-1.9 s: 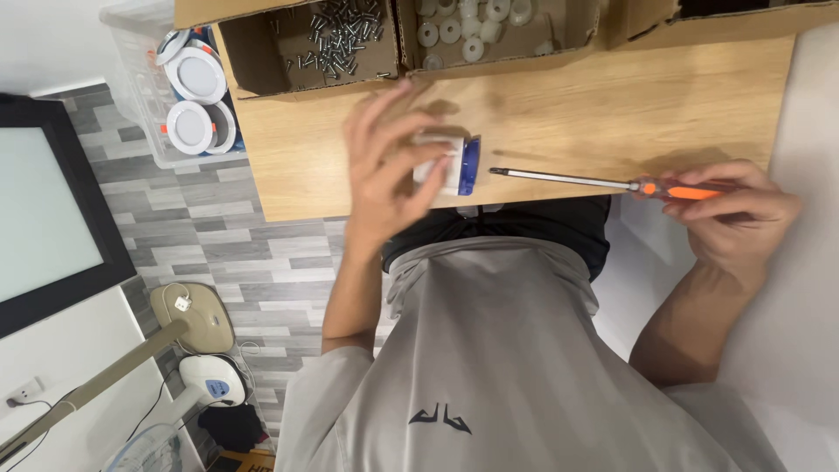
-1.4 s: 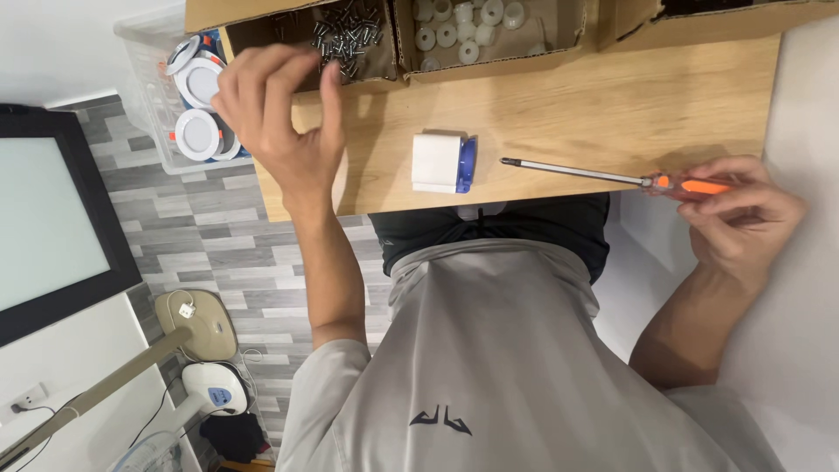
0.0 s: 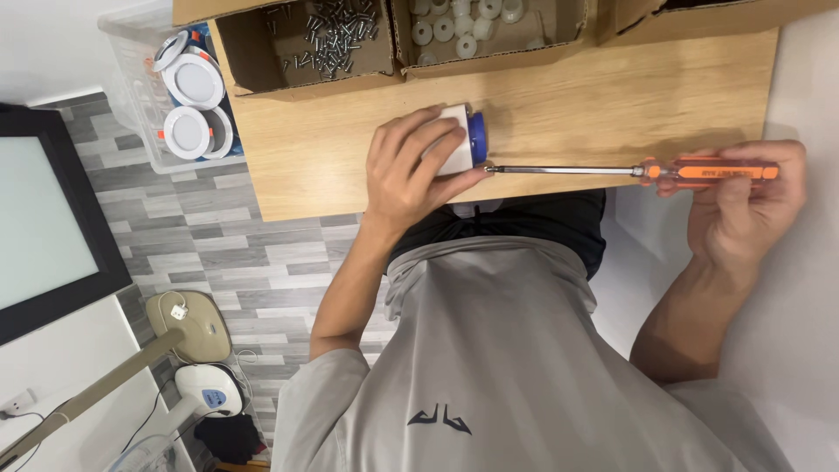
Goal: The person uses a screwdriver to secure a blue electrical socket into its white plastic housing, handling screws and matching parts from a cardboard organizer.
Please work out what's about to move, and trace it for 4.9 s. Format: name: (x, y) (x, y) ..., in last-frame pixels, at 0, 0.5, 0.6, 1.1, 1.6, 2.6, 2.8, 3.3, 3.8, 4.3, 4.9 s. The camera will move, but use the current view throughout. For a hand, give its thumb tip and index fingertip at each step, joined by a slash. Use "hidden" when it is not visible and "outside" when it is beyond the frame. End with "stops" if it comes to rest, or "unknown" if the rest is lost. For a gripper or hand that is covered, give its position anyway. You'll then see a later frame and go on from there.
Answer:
orange-handled screwdriver: (640, 172) (636, 167) (633, 167) (625, 165) (620, 166) (611, 173) (613, 170) (610, 176) (613, 173) stops
left hand: (492, 169)/(460, 135) (497, 172)/(461, 162) (500, 177)/(468, 148) (499, 172)/(476, 141) (493, 170)/(483, 140) (473, 167)/(489, 140) (473, 167)/(491, 141) (470, 170)/(493, 144) (470, 168)/(493, 144) (473, 166)/(494, 143) (479, 161)/(491, 143)
right hand: (739, 166)/(732, 156) (731, 163)/(728, 155) (718, 164)/(725, 154) (709, 159)/(714, 152) (721, 161)/(704, 153) (671, 160)/(669, 156) (667, 175)/(681, 163) (664, 167)/(672, 155) (688, 147)/(659, 159) (653, 179)/(678, 161) (662, 177)/(674, 171)

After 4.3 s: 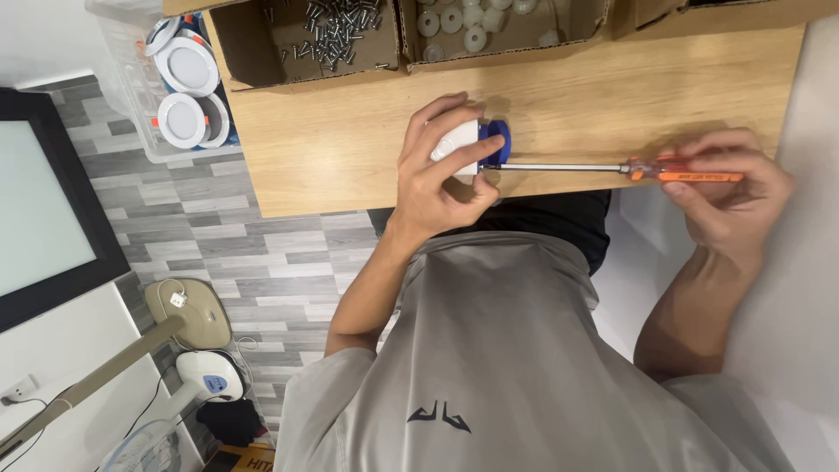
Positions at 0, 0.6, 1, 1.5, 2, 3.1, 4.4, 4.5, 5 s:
orange-handled screwdriver: (625, 168) (627, 169) (637, 171) (650, 174) (666, 172) (662, 168) (636, 177) (632, 177) (629, 180)
small silver screw: (482, 165) (481, 166) (484, 166) (496, 165) (362, 68) hidden hidden hidden hidden
left hand: (479, 167)/(502, 144) (486, 162)/(499, 144) (491, 163)/(500, 145) (492, 159)/(499, 160) (367, 75)/(353, 77) (514, 179)/(491, 124) (506, 176)/(498, 157) (504, 176)/(500, 156) (496, 170)/(502, 155)
right hand: (665, 182)/(693, 163) (674, 179)/(686, 172) (679, 181)/(697, 183) (695, 186)/(715, 189) (713, 187)/(735, 188) (755, 174)/(762, 161) (722, 179)/(725, 163) (712, 173)/(713, 158) (683, 194)/(707, 181)

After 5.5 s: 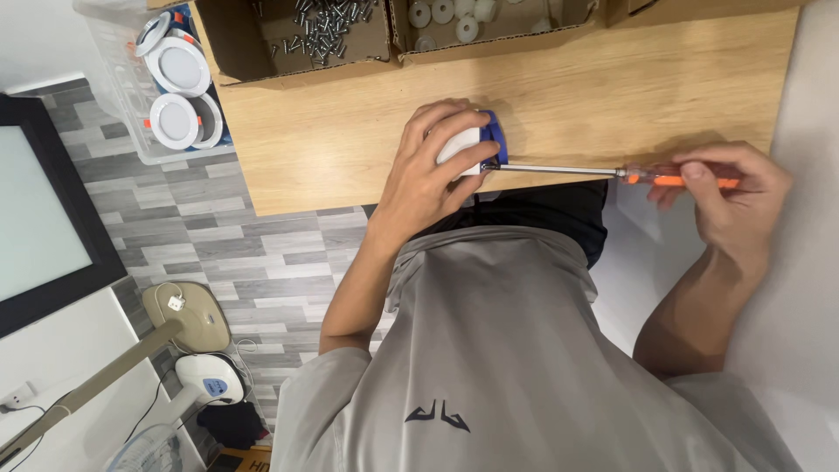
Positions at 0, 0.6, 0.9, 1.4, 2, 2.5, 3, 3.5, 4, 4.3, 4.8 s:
right hand: (686, 159)/(680, 159) (691, 147)/(669, 172) (674, 180)/(682, 164) (681, 160)/(675, 160) (687, 151)/(670, 158) (685, 192)/(683, 154) (672, 176)/(690, 165) (676, 166)/(673, 156) (672, 197)/(695, 144) (680, 170)/(680, 158) (670, 185)/(692, 170)

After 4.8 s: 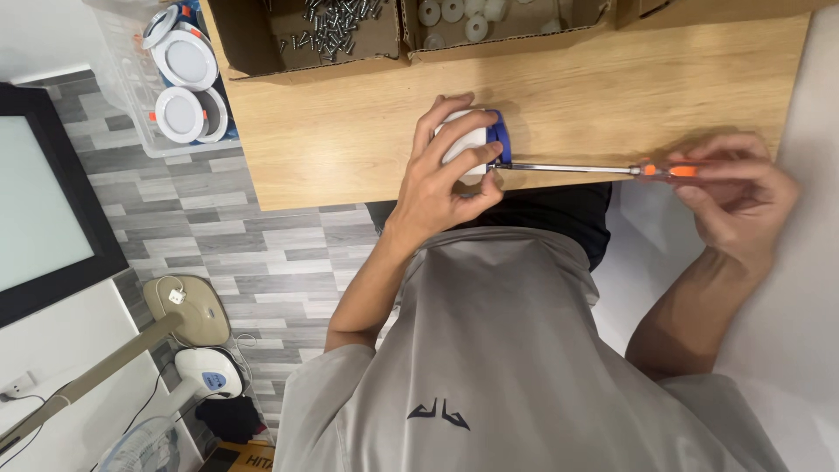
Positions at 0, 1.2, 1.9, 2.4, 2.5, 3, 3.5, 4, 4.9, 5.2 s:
orange-handled screwdriver: (636, 170) (657, 186) (673, 134) (647, 119) (638, 120) (613, 111) (611, 120) stops
white plastic socket housing: (464, 146) (454, 152) (454, 154) (454, 154) (454, 154) (474, 153) (474, 161) (462, 160) (490, 144) (490, 144)
blue electrical socket: (498, 139) (484, 145) (488, 150) (488, 150) (488, 150) (500, 148) (493, 144) (488, 150) (491, 206) (478, 234)
small silver screw: (493, 165) (492, 179) (385, 58) hidden hidden hidden hidden hidden hidden hidden
left hand: (490, 163)/(497, 154) (493, 167)/(490, 166) (402, 82)/(375, 74) (441, 121)/(433, 108) (495, 167)/(479, 122) (520, 176)/(519, 110) (518, 180)/(514, 129) (522, 192)/(517, 123) (503, 259)/(489, 181) (490, 290)/(473, 214)
right hand: (677, 189)/(700, 174) (723, 202)/(733, 193) (726, 153)/(745, 149) (695, 133)/(709, 135) (685, 132)/(700, 131) (654, 122)/(662, 121) (604, 144)/(624, 136) (536, 133)/(538, 105) (529, 172)/(531, 180) (524, 208)/(523, 223)

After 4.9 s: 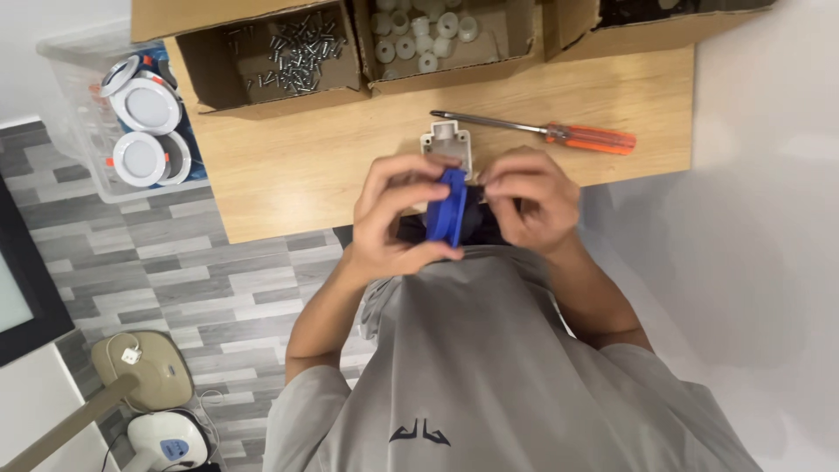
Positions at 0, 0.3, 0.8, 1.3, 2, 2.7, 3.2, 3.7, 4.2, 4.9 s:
orange-handled screwdriver: (543, 130) (543, 130) (543, 130) (543, 130) (538, 129) (510, 212) (485, 208) (495, 197) (475, 215) (462, 221)
blue electrical socket: (450, 208) (441, 235) (288, 231) (324, 233) (343, 189) (387, 158) (408, 150) (418, 147) (408, 152) (406, 154)
black rubber gasket ring: (472, 210) (471, 221) (656, 137) hidden hidden hidden hidden hidden hidden hidden
left hand: (465, 257)/(446, 187) (457, 288)/(435, 217) (252, 271)/(271, 203) (274, 222)/(334, 213) (303, 188)/(345, 152) (339, 148)/(372, 112) (378, 138)/(414, 106) (395, 144)/(428, 109) (369, 139)/(420, 115) (365, 135)/(417, 115)
right hand: (481, 180)/(484, 186) (480, 212)/(481, 224) (716, 154)/(726, 141) (734, 50)/(732, 42) (525, 123)/(525, 119) (511, 219)/(504, 186) (492, 219)/(484, 192) (513, 192)/(492, 185) (479, 216)/(475, 188) (477, 227)/(461, 189)

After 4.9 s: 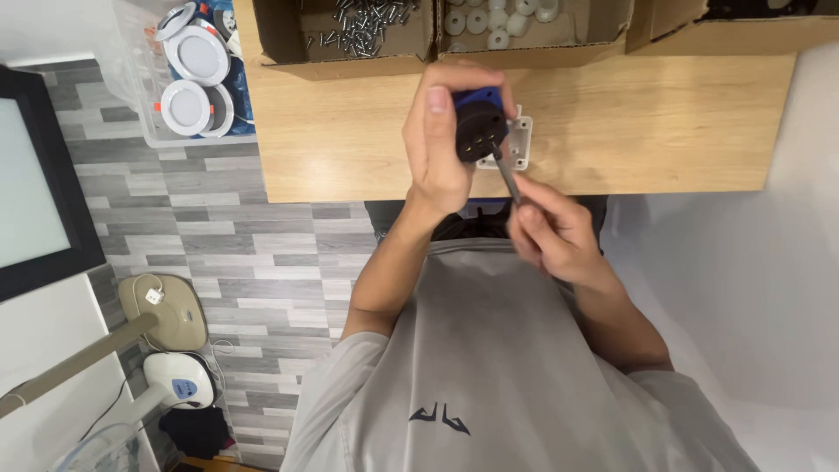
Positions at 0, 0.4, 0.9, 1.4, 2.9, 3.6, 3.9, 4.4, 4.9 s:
orange-handled screwdriver: (520, 206) (534, 191) (523, 197) (522, 206) (530, 202) stops
blue electrical socket: (480, 125) (479, 115) (474, 115) (481, 117) (498, 122) (492, 122) (479, 118) (486, 123) (475, 136)
left hand: (440, 99)/(495, 85) (444, 94)/(492, 74) (436, 88)/(486, 77) (450, 108)/(483, 78) (463, 110)/(506, 77) (461, 107)/(502, 78) (447, 103)/(484, 77) (456, 105)/(494, 82) (444, 128)/(477, 97)
right hand: (526, 216)/(517, 173) (535, 186)/(527, 155) (519, 193)/(505, 160) (530, 209)/(509, 175) (536, 204)/(501, 182) (531, 201)/(497, 186) (529, 198)/(517, 169) (530, 194)/(513, 169) (531, 193)/(520, 168)

